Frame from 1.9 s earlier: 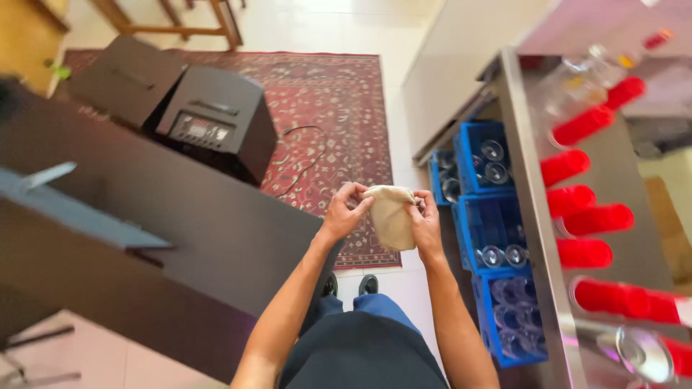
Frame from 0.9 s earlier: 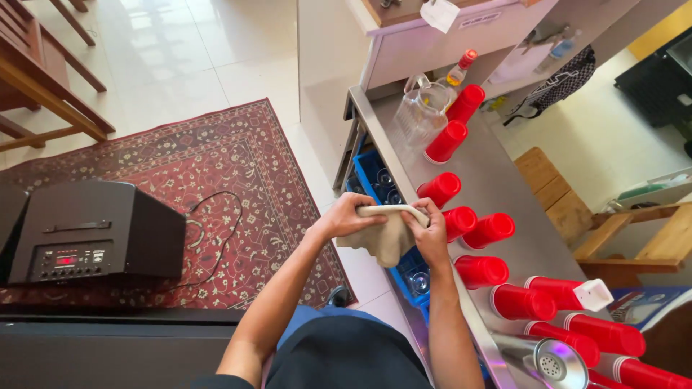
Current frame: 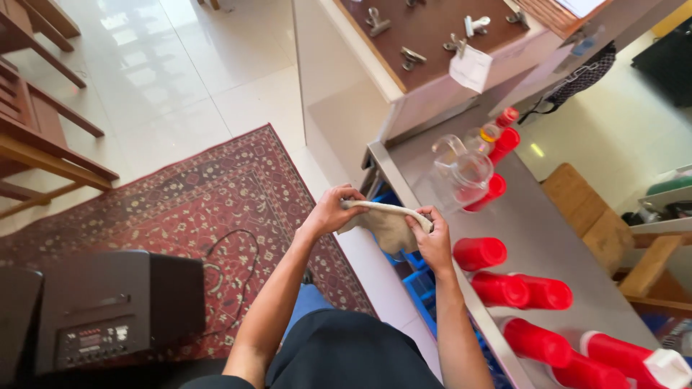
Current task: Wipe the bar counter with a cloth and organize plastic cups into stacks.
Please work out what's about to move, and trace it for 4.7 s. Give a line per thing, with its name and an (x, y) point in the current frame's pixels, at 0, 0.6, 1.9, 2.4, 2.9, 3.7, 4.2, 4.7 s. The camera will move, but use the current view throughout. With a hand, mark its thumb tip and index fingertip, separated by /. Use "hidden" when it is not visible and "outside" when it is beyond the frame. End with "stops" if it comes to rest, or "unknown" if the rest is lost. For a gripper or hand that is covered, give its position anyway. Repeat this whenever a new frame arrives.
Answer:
beige cloth: (387, 225) (371, 177) (392, 141) (392, 162) (415, 192) (427, 208) (458, 258) (460, 267)
left hand: (367, 209)/(364, 203) (354, 150)/(357, 143) (378, 145)/(397, 135) (374, 169)/(395, 164) (399, 200)/(420, 193) (410, 216)/(431, 210) (438, 263)/(461, 262) (445, 269)/(463, 268)
right hand: (407, 217)/(413, 216) (387, 185)/(392, 186) (376, 153)/(390, 143) (382, 171)/(390, 162) (409, 204)/(417, 197) (418, 220)/(433, 212) (447, 275)/(464, 268) (455, 287)/(468, 277)

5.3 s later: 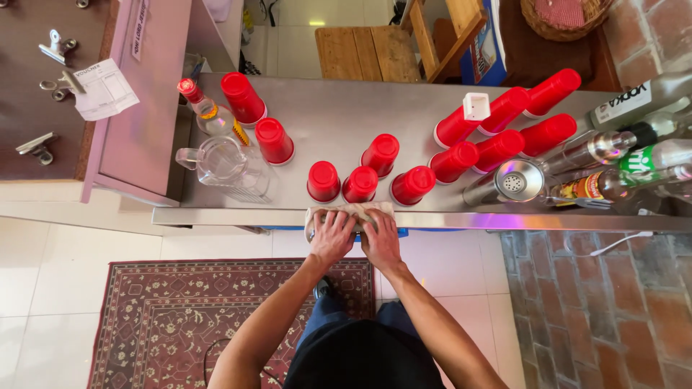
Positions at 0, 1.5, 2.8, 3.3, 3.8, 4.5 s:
beige cloth: (350, 217) (466, 216) (565, 210) (546, 216) (618, 220) outside
left hand: (353, 234)/(355, 215) (465, 235)/(471, 214) (560, 228)/(576, 208) (579, 233)/(582, 217) (607, 234)/(624, 215) outside
right hand: (366, 234)/(360, 220) (478, 235)/(482, 219) (570, 229)/(584, 212) (578, 230)/(586, 215) (641, 235)/(659, 219) outside

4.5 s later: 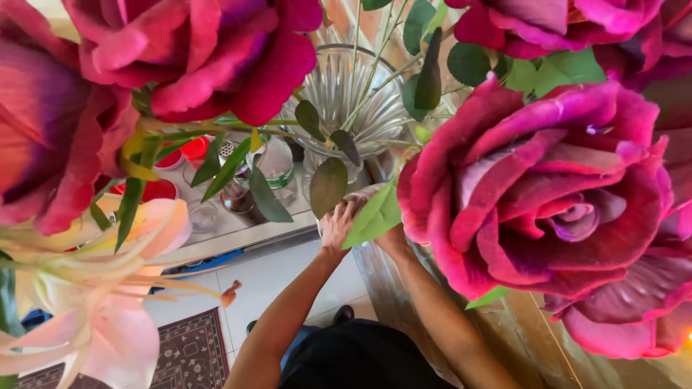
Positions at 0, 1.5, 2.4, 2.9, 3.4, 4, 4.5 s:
beige cloth: (351, 205) (242, 234) (178, 253) (125, 268) (64, 282) (30, 293) outside
left hand: (355, 230)/(364, 199) (240, 259)/(243, 233) (180, 274)/(180, 250) (119, 290)/(124, 266) (58, 303)/(65, 280) (23, 317)/(29, 294) outside
right hand: (368, 217)/(370, 199) (253, 245)/(252, 233) (187, 264)/(185, 249) (130, 278)/(130, 264) (72, 293)/(67, 279) (36, 306)/(29, 291) outside

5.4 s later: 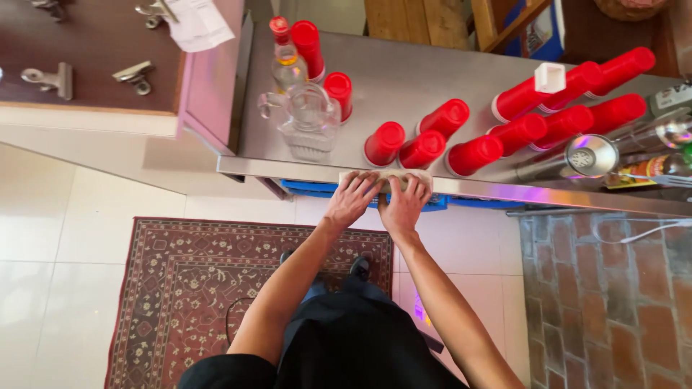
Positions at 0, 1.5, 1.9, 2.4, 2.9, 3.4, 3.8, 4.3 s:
beige cloth: (386, 182) (290, 187) (403, 229) (556, 377) outside outside outside outside
left hand: (367, 197)/(381, 178) (284, 186)/(296, 175) (397, 225)/(399, 213) (531, 348)/(532, 334) outside outside outside outside/(571, 380)
right hand: (383, 198)/(390, 178) (310, 191)/(307, 177) (410, 227)/(417, 220) (544, 371)/(555, 373) outside outside outside outside

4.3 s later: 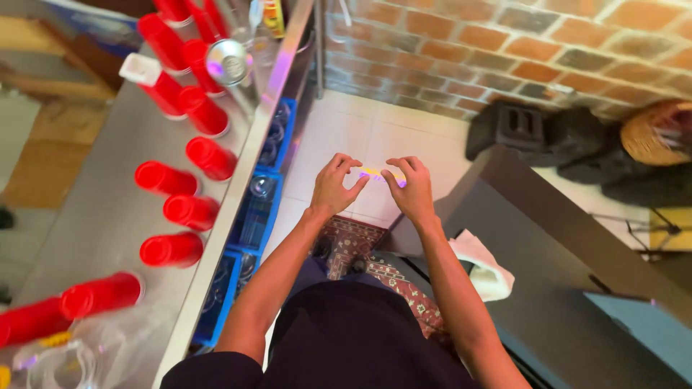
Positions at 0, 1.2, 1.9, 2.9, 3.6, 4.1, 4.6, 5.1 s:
red plastic cup: (171, 250) (171, 250) (122, 265) (131, 258) (127, 259) (123, 261) (95, 263) (82, 268)
stack of red plastic cups: (190, 212) (190, 212) (169, 223) (174, 222) (168, 221) (167, 224) (155, 219) (147, 230)
left hand: (367, 179)/(360, 166) (137, 253)/(119, 250) (68, 274)/(48, 281) (111, 271)/(58, 279) (107, 266)/(58, 280) (108, 268)/(59, 281) (77, 278)/(54, 310) (59, 292)/(51, 313)
right hand: (383, 173)/(389, 161) (148, 250)/(137, 241) (73, 262)/(60, 255) (115, 259)/(90, 254) (116, 260)/(92, 252) (119, 259)/(84, 251) (100, 252)/(68, 231) (71, 258)/(43, 237)

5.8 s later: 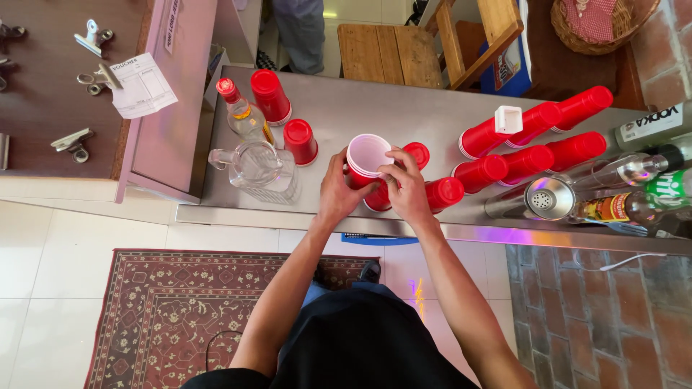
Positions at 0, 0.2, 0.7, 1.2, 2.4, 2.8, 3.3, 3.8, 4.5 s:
red plastic cup: (368, 162) (376, 148) (389, 130) (371, 137) (357, 115) (359, 117) (359, 114) (367, 112) (367, 112)
red plastic cup: (370, 153) (389, 133) (403, 120) (381, 126) (400, 83) (395, 114) (393, 120) (396, 113) (396, 113)
left hand: (377, 184)/(351, 146) (370, 186)/(342, 152) (363, 196)/(337, 151) (391, 154)/(362, 111) (364, 130)/(342, 96) (370, 138)/(340, 94) (378, 132)/(352, 89) (390, 124)/(372, 85) (436, 127)/(431, 90)
right hand: (382, 173)/(381, 173) (402, 155)/(401, 154) (410, 139)/(408, 139) (394, 145)/(387, 141) (389, 90)/(409, 70) (383, 121)/(399, 96) (382, 128)/(400, 95) (399, 150)/(421, 99) (442, 133)/(460, 109)

